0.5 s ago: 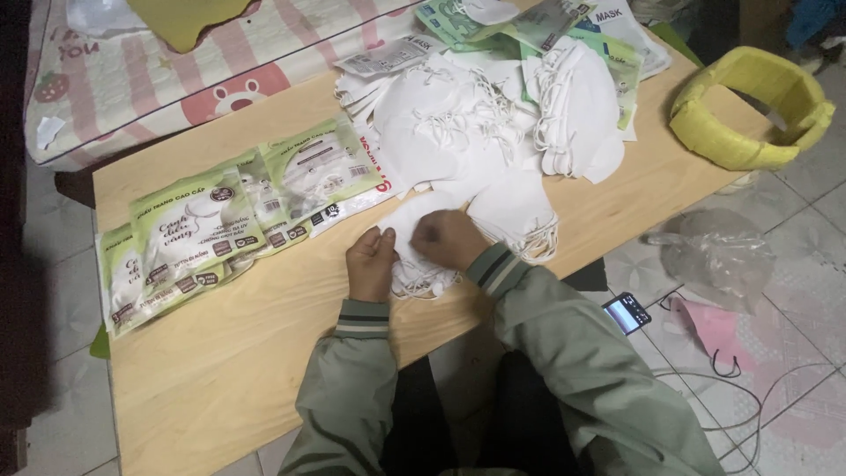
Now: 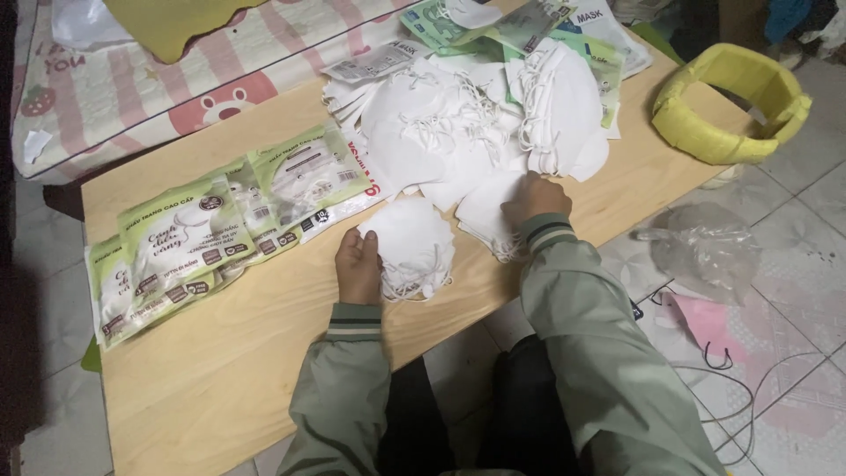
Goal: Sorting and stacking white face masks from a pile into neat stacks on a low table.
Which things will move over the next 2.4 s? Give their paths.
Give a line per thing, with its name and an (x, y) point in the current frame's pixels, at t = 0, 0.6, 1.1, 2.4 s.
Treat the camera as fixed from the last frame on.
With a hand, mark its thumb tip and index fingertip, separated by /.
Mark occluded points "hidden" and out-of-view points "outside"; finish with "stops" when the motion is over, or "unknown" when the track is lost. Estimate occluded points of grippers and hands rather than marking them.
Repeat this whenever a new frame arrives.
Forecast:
white face mask: (492, 206) (466, 183) (409, 228) hidden
white face mask: hidden hidden (511, 204) (428, 215)
right hand: (511, 204)/(530, 186) (499, 176)/(508, 172) (437, 216)/(441, 214) (461, 201)/(465, 202)

